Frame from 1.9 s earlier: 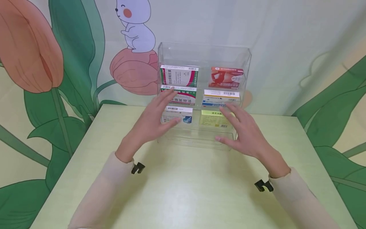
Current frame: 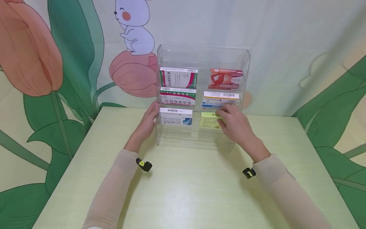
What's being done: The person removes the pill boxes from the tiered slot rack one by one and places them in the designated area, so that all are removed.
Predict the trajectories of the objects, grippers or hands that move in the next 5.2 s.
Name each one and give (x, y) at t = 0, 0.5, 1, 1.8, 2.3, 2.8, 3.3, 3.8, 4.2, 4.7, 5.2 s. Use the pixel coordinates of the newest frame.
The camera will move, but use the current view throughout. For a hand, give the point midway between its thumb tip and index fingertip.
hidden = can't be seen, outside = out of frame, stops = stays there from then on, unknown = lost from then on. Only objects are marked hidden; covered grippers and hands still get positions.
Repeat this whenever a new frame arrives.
yellow pill box: (215, 120) (216, 120) (228, 110) (268, 109) (255, 121) (247, 125) (246, 127) stops
right hand: (215, 117) (217, 118) (236, 110) (269, 110) (256, 120) (249, 124) (247, 124) (247, 124) (252, 106) (226, 101) (180, 116)

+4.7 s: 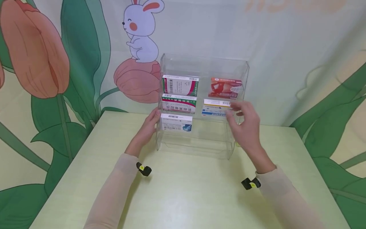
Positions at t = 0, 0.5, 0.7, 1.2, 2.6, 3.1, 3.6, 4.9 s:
white pill box with dark blue picture: (177, 123) (177, 123) (177, 123) (176, 123) (179, 117) (205, 117) (256, 115) (267, 136)
right hand: (225, 108) (181, 121) (177, 123) (177, 122) (188, 117) (212, 118) (256, 117) (268, 135)

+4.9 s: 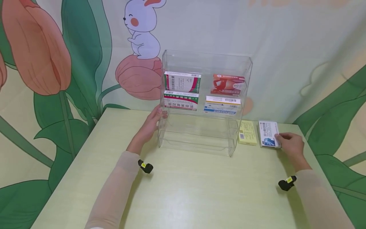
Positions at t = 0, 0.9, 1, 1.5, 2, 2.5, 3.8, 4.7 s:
right hand: (271, 132) (267, 134) (267, 134) (267, 129) (256, 103) (223, 101) (218, 103) (218, 103)

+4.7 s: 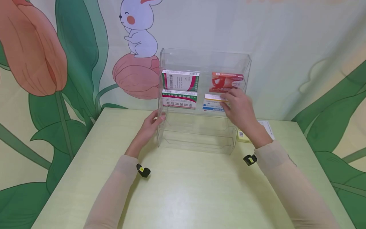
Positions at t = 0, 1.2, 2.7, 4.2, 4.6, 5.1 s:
white pill box with blue and orange stripes: (220, 103) (237, 85) (289, 127) (285, 135) stops
right hand: (217, 102) (246, 87) (292, 126) (286, 136) (285, 135) (286, 130)

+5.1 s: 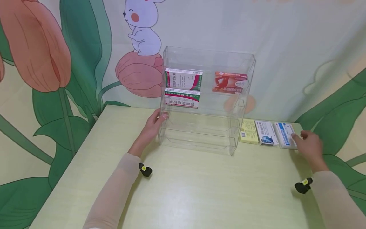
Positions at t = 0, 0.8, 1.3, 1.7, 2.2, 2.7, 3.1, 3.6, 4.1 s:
white, green and magenta pill box: (182, 99) (182, 99) (182, 99) (182, 99) (183, 98) (192, 101) (196, 102) (205, 88) (246, 96)
right hand: (289, 131) (242, 96) (194, 104) (182, 103) (183, 99) (191, 99) (196, 100) (214, 92) (250, 97)

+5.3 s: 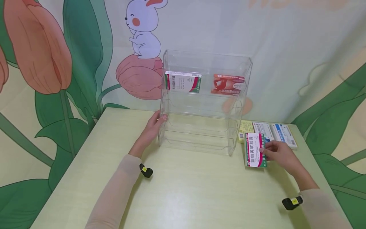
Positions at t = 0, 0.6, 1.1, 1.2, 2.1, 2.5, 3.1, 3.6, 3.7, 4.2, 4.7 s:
white, green and magenta pill box: (256, 150) (253, 159) stops
red-orange pill box: (228, 85) (228, 85) (228, 85) (228, 85) (228, 85) (228, 85) (228, 85) (229, 84) (229, 84) (228, 76) (251, 71)
right hand: (254, 146) (252, 154) (251, 152) (250, 151) (253, 128) (239, 108) (225, 84) (223, 84) (223, 84) (227, 77) (251, 70)

